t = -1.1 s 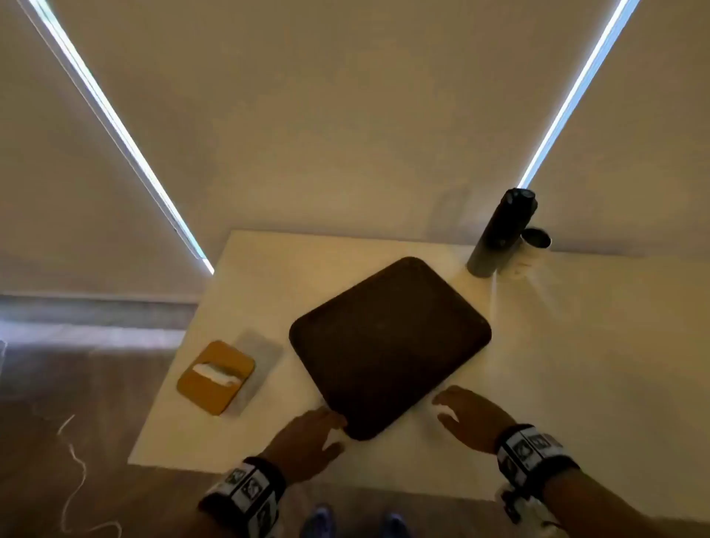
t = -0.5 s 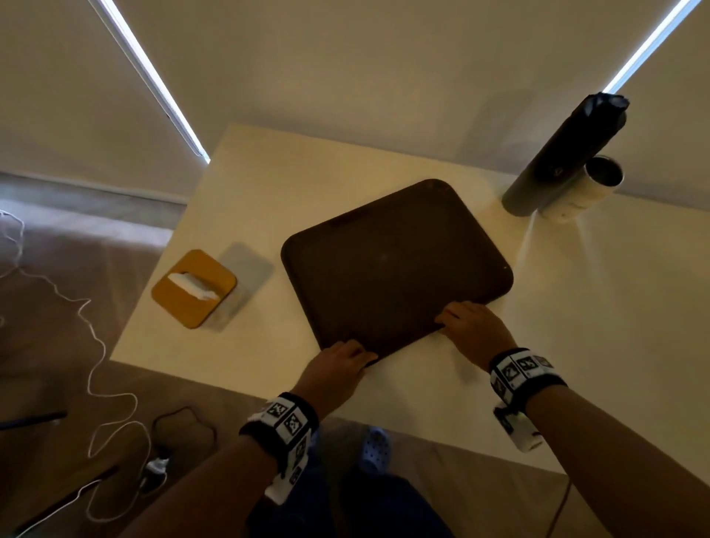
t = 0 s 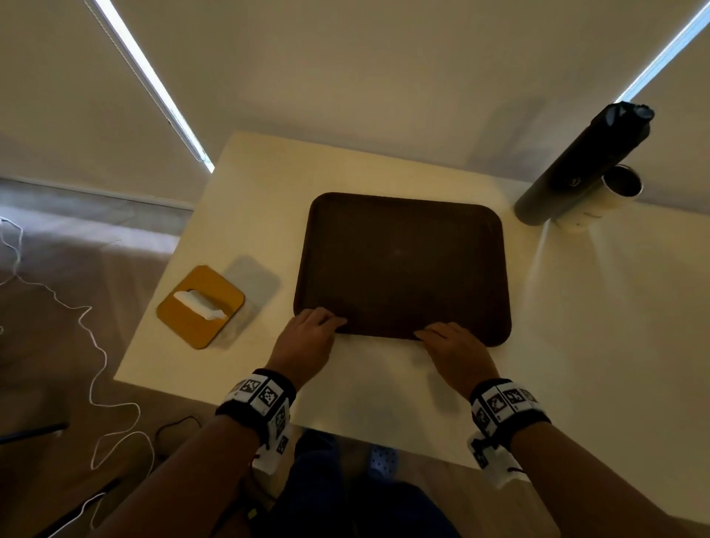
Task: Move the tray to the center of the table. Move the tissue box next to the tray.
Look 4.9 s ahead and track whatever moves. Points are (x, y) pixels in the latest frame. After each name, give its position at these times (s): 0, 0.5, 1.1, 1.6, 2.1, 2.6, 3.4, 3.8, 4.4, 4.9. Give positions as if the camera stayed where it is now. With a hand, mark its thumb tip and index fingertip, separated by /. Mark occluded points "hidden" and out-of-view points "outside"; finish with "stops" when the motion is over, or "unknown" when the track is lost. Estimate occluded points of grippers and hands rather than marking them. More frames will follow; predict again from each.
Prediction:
dark brown tray: (403, 266) (395, 233) (392, 223) stops
tissue box with orange lid: (201, 306) (201, 306) (201, 306) (201, 306) (201, 306) (203, 306) (227, 203) (253, 161) (250, 156) (252, 155)
left hand: (329, 336)/(342, 320) (326, 291)/(341, 281) (326, 280)/(341, 270) (333, 279)/(340, 262) (270, 308)/(259, 279) (198, 353)/(148, 298) (208, 238)/(194, 183) (234, 189)/(222, 143) (233, 176)/(222, 133) (208, 137)/(230, 146)
right hand: (432, 355)/(420, 336) (411, 315)/(401, 298) (409, 301)/(400, 285) (401, 293)/(399, 281) (317, 318)/(324, 286) (222, 337)/(239, 279) (229, 230)/(253, 187) (254, 185)/(279, 149) (240, 182)/(293, 144) (230, 181)/(274, 156)

